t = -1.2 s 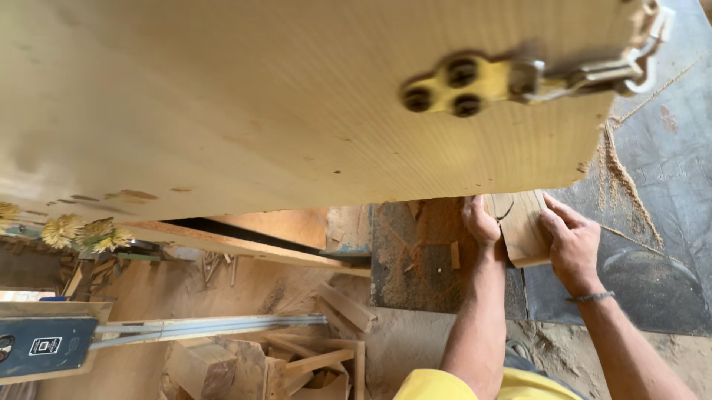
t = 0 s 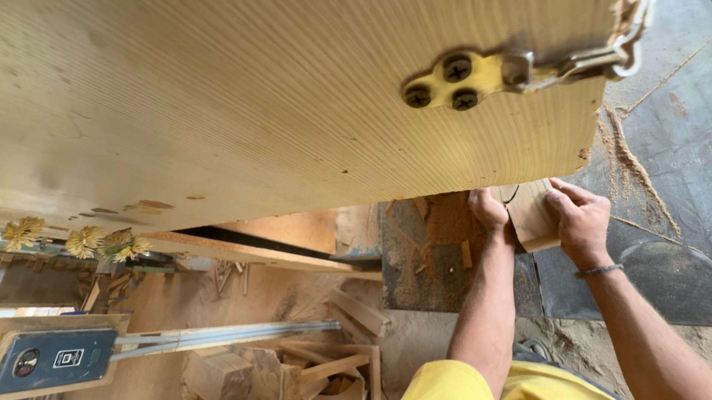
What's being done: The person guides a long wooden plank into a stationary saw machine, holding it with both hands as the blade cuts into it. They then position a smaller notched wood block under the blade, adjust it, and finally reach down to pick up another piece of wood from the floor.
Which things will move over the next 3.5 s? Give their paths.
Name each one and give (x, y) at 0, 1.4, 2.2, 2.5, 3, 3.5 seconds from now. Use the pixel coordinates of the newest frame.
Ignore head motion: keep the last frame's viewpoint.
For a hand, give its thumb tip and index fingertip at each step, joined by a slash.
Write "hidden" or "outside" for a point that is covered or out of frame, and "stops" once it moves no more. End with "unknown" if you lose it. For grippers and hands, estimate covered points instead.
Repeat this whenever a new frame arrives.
long wooden plank with curved notch: (534, 216) (535, 201) (541, 197) (556, 191) (641, 220) (641, 232)
left hand: (482, 180)/(488, 166) (485, 169)/(489, 152) (480, 182)/(475, 165) (495, 200)/(488, 171) (473, 149)/(471, 161) (497, 139)/(482, 149)
right hand: (552, 194)/(552, 180) (552, 183)/(553, 170) (532, 215)/(570, 175) (543, 231)/(592, 175) (680, 320)/outside (671, 327)/outside

